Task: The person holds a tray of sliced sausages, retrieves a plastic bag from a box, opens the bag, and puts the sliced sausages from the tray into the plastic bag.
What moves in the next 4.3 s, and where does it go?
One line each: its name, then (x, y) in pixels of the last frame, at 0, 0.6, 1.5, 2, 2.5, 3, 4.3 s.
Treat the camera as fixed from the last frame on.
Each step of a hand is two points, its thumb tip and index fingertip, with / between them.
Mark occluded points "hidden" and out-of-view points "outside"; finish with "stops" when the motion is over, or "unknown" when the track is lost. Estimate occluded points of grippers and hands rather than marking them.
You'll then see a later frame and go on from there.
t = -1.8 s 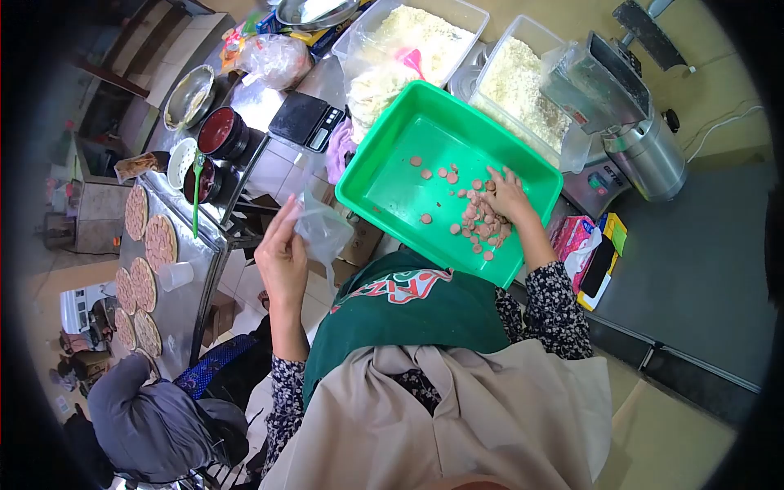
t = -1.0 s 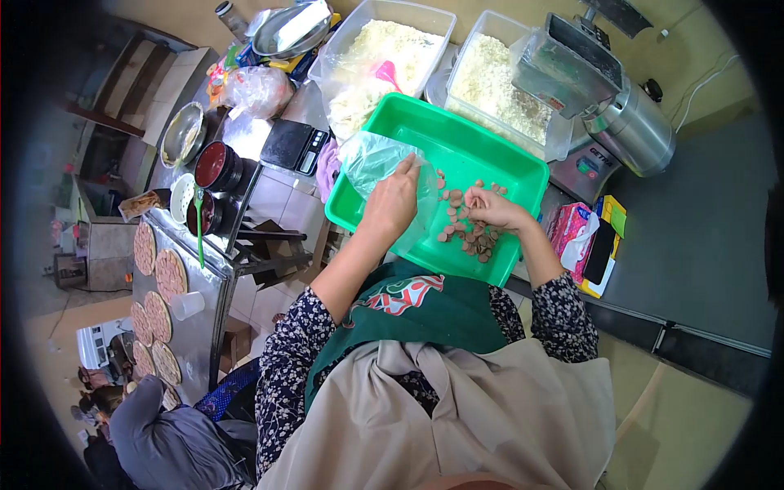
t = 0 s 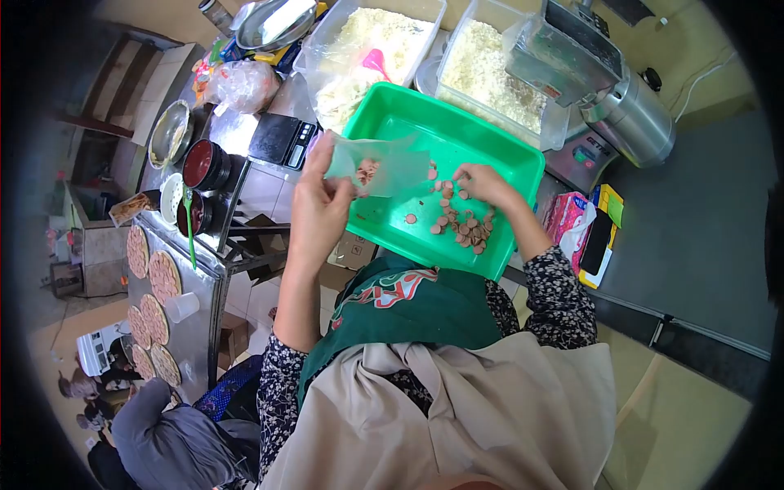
clear plastic bag: (375, 169) (336, 181) (344, 186) (379, 197) (393, 197) (345, 180) (327, 191)
bunch of sausage slices: (365, 175) (328, 193) (335, 189) (368, 196) (390, 202) (340, 182) (323, 191)
left hand: (344, 180)/(333, 136) (309, 200)/(291, 161) (315, 202)/(300, 159) (347, 208)/(345, 160) (383, 213)/(380, 157) (331, 202)/(304, 149) (314, 218)/(284, 167)
right hand: (459, 182)/(456, 179) (399, 169)/(394, 164) (451, 252)/(449, 232) (463, 231)/(461, 221) (402, 200)/(389, 187) (440, 160)/(431, 151) (454, 223)/(450, 217)

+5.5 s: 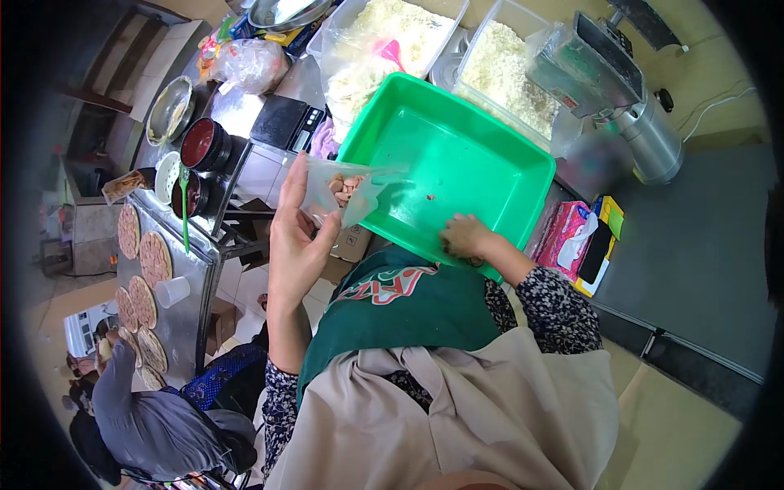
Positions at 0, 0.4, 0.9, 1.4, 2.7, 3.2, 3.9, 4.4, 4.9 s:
clear plastic bag: (347, 189) (349, 187) (388, 189) (420, 184) (391, 189) (393, 193) (404, 214) (416, 215) (424, 228)
bunch of sausage slices: (344, 189) (345, 185) (378, 190) (430, 189) (381, 183) (383, 186) (390, 199) (402, 202) (424, 213)
left hand: (337, 213)/(307, 157) (335, 210)/(307, 151) (362, 217)/(354, 149) (417, 215)/(405, 153) (366, 205)/(347, 149) (366, 209)/(350, 153) (369, 234)/(368, 158) (379, 226)/(383, 158) (404, 236)/(410, 166)
right hand: (450, 248)/(446, 242) (462, 258)/(453, 248) (465, 239)/(463, 236) (444, 183)/(438, 180) (474, 233)/(464, 228) (475, 244)/(461, 221) (462, 259)/(455, 252) (468, 240)/(466, 237) (438, 198)/(426, 197)

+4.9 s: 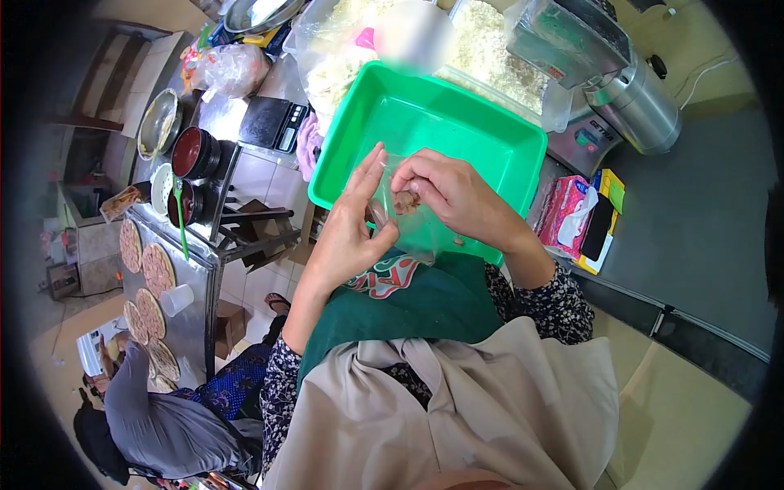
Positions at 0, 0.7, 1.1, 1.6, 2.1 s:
clear plastic bag: (405, 214) (397, 217) (399, 222) (392, 224) (384, 216)
bunch of sausage slices: (403, 200) (398, 196) (392, 195) (386, 194) (378, 194)
left hand: (386, 224)/(386, 152) (370, 234)/(370, 150) (370, 241)/(377, 154) (365, 240)/(366, 153) (352, 241)/(345, 152)
right hand: (416, 182)/(403, 182) (426, 183)/(405, 187) (388, 211)/(396, 205) (384, 208)/(395, 198) (417, 214)/(414, 204)

